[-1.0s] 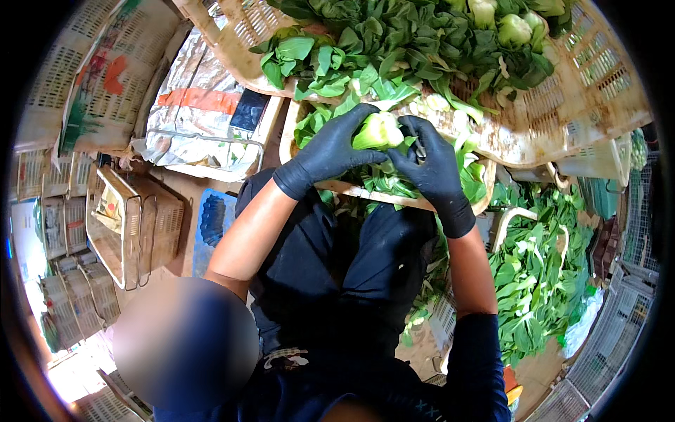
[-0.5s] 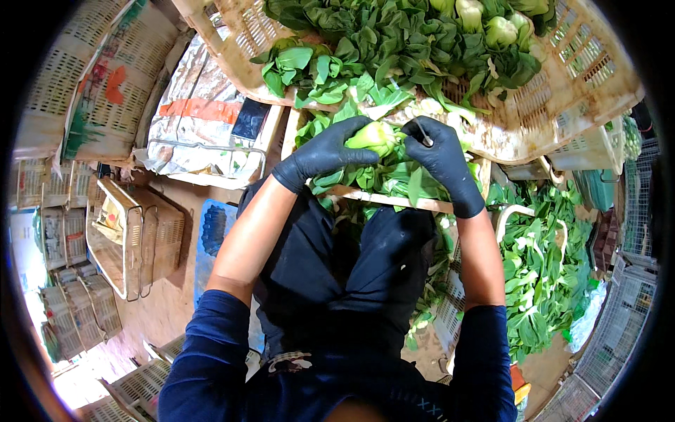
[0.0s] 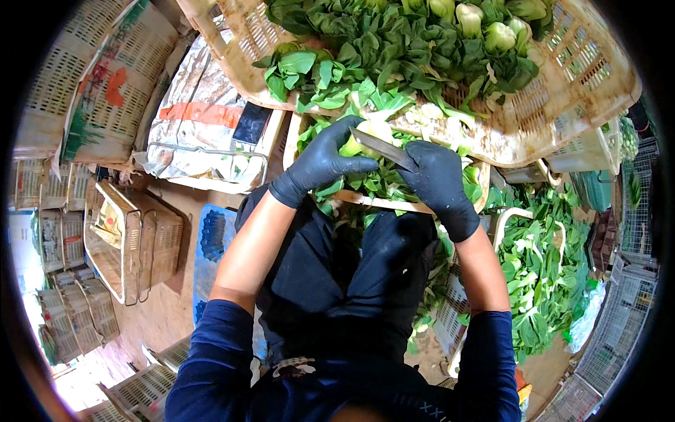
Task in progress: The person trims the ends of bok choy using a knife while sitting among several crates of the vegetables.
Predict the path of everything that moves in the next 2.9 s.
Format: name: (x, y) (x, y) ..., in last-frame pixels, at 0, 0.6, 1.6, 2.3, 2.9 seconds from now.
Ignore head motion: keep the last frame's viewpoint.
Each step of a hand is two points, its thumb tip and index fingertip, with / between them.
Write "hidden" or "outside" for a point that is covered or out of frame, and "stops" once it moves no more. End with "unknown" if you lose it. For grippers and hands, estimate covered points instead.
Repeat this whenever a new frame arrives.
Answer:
knife with wooden handle: (392, 154) (413, 135) (556, 235) (425, 137) (513, 100)
bok choy head: (366, 138) (389, 143) hidden hidden hidden
leafy bok choy head: hidden hidden (294, 65) (303, 68) (465, 77)
left hand: (374, 165)/(363, 119) (395, 163)/(392, 115) (289, 71)/(279, 55) (289, 61)/(293, 43) (388, 155)/(384, 75)
right hand: (399, 162)/(409, 161) (399, 154)/(406, 132) (573, 218)/(564, 206) (415, 137)/(399, 138) (464, 102)/(487, 76)

